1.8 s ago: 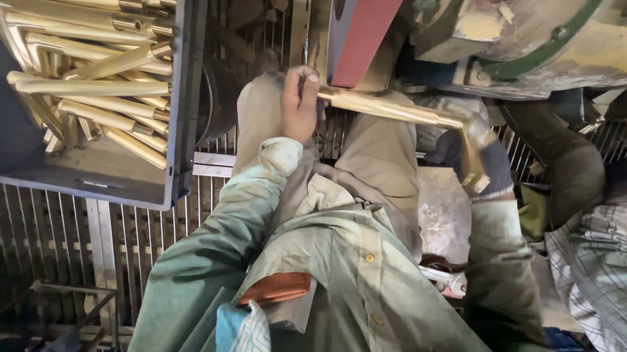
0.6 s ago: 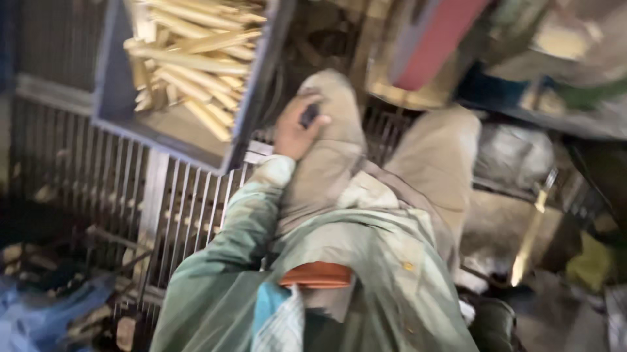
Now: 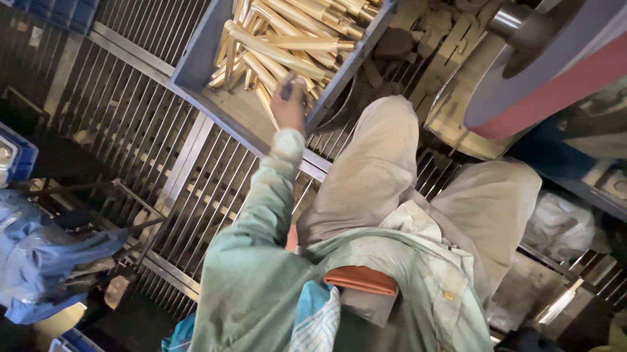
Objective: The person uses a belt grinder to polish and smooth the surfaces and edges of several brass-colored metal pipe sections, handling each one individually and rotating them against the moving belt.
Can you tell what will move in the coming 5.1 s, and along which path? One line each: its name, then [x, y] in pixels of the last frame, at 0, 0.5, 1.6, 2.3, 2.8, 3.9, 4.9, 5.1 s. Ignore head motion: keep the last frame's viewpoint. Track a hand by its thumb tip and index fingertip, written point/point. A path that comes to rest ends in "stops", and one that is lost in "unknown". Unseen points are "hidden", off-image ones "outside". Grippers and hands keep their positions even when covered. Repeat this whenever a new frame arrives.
L-shaped brass pipe: [277, 53] [276, 47] [502, 183] [487, 200] [488, 187] [486, 177] [478, 190] [480, 184]
small dark pad: [286, 91] hidden [467, 178] [451, 154] [453, 160] [450, 159] [440, 165] [444, 163]
left hand: [302, 82]/[297, 78] [289, 47]/[293, 54] [496, 182]/[498, 182] [464, 169]/[469, 155] [464, 162]/[466, 154] [466, 160]/[464, 151] [447, 141]/[455, 151] [450, 142]/[458, 150]
right hand: [550, 277]/[538, 272] [556, 278]/[545, 275] [497, 236]/[477, 207] [492, 247]/[477, 234] [503, 209]/[490, 224] [493, 201]/[481, 213] [478, 224]/[472, 217] [465, 225]/[470, 213]

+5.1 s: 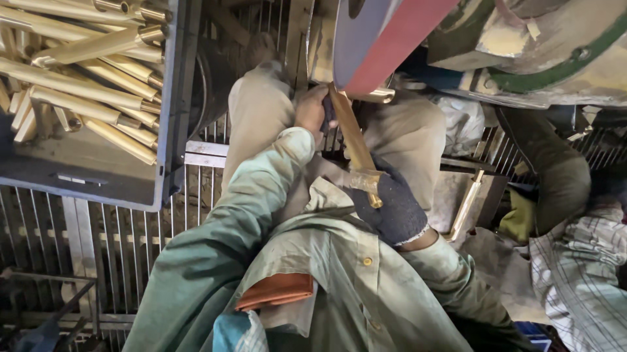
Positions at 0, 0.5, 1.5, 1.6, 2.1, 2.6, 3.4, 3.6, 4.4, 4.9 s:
L-shaped brass pipe: [353, 140] [350, 129] [351, 124] [353, 128] [350, 125] [353, 137] [354, 139] [359, 144] [355, 124] [358, 138]
left hand: [324, 86]/[335, 91] [324, 87]/[337, 92] [325, 89]/[335, 86] [322, 85]/[332, 83] [328, 87]/[338, 86] [326, 92]/[338, 89] [328, 86]/[335, 84] [333, 99]/[338, 91] [336, 98]/[334, 88] [336, 106]/[333, 95]
right hand: [352, 190]/[349, 180] [346, 158]/[343, 151] [355, 129]/[361, 151] [357, 148]/[365, 173] [357, 137]/[361, 159] [362, 168]/[363, 186] [363, 178]/[345, 172] [363, 192]/[351, 175] [366, 136]/[367, 155] [372, 167]/[365, 181]

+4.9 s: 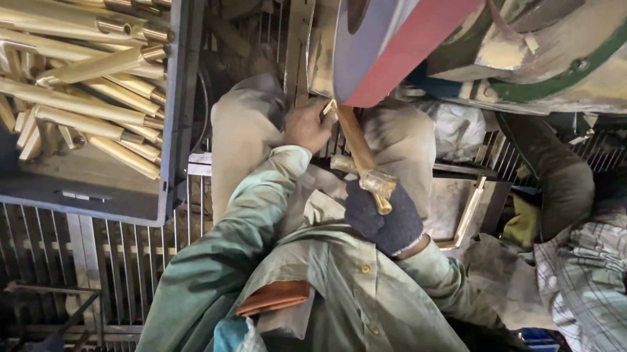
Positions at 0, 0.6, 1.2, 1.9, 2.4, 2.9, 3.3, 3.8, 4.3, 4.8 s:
L-shaped brass pipe: [358, 147] [357, 147] [353, 141] [354, 138] [376, 170] [424, 174] [432, 159] [389, 169] [403, 156] [383, 159]
small dark pad: hidden hidden hidden hidden [321, 117] [324, 153] [330, 160] [361, 172] [251, 143] [280, 136]
left hand: [335, 113]/[332, 102] [333, 110]/[330, 99] [332, 105]/[324, 91] [331, 106]/[321, 83] [341, 124]/[336, 111] [347, 157]/[347, 137] [359, 166]/[349, 150] [389, 173]/[383, 163] [270, 135]/[268, 128] [297, 128]/[292, 121]
right hand: [373, 177]/[366, 191] [370, 182]/[356, 187] [361, 162]/[364, 181] [358, 156]/[362, 174] [396, 234]/[374, 208] [521, 185]/[475, 210] [442, 168]/[419, 162] [367, 189]/[375, 167] [418, 205]/[409, 195] [400, 208]/[397, 214]

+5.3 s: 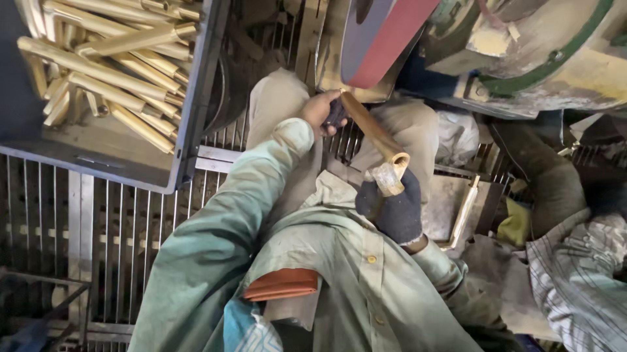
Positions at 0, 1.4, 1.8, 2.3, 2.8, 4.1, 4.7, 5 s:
L-shaped brass pipe: [374, 130] [362, 127] [364, 136] [358, 130] stops
right hand: [382, 174]/[374, 178] [361, 161]/[353, 168] [367, 176]/[386, 167] [362, 144]/[383, 136] [357, 156]/[385, 149] [356, 150]/[369, 152] [358, 159]/[372, 159] [354, 152]/[363, 155]

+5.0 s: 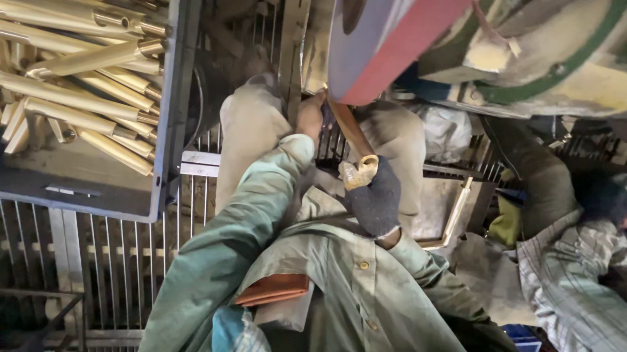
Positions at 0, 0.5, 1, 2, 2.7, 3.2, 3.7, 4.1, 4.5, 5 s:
left hand: [321, 91]/[332, 103] [323, 94]/[333, 99] [323, 91]/[333, 93] [321, 90]/[331, 99] [321, 93]/[330, 104] [326, 89]/[336, 101] [320, 96]/[330, 105] [321, 91]/[331, 104] [321, 93]/[330, 103] [320, 109]/[325, 102]
right hand: [346, 167]/[355, 170] [335, 161]/[338, 174] [349, 192]/[344, 180] [337, 195]/[333, 172] [320, 180]/[326, 156] [331, 187]/[318, 175] [316, 162]/[305, 151] [347, 160]/[310, 155] [337, 162]/[307, 150] [339, 150]/[309, 139]

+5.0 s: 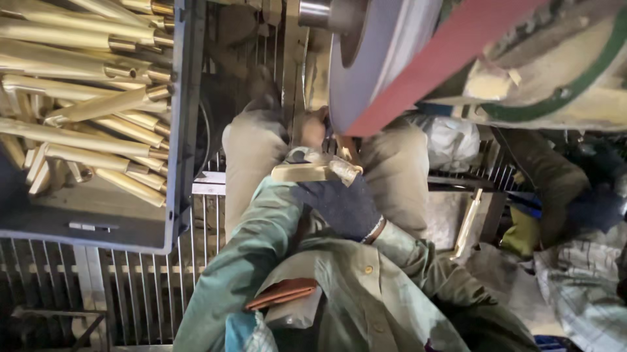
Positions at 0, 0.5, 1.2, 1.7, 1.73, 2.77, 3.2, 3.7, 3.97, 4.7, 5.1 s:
L-shaped brass pipe: [347, 148] [348, 140] [394, 144] [394, 130] [393, 129] [398, 173] [412, 199] [418, 202] [422, 206] [412, 197] [457, 199]
small dark pad: [318, 117] [310, 118] [308, 135] [314, 129] [313, 128] [319, 142] [323, 154] [337, 161] [350, 166] [322, 165] [309, 168]
left hand: [322, 114]/[326, 107] [301, 90]/[314, 96] [309, 106]/[316, 110] [310, 97]/[314, 107] [310, 97]/[314, 107] [312, 114]/[317, 117] [344, 150]/[338, 131] [360, 159]/[353, 139] [359, 154]/[358, 141] [318, 146]/[328, 140] [308, 149]/[313, 147]
right hand: [340, 165]/[309, 155] [362, 202]/[345, 205] [438, 168]/[449, 148] [438, 139]/[445, 125] [436, 141]/[443, 126] [427, 209]/[443, 178] [439, 231]/[462, 205] [442, 235]/[463, 214] [448, 236]/[469, 220] [440, 224]/[464, 208] [453, 239]/[468, 230]

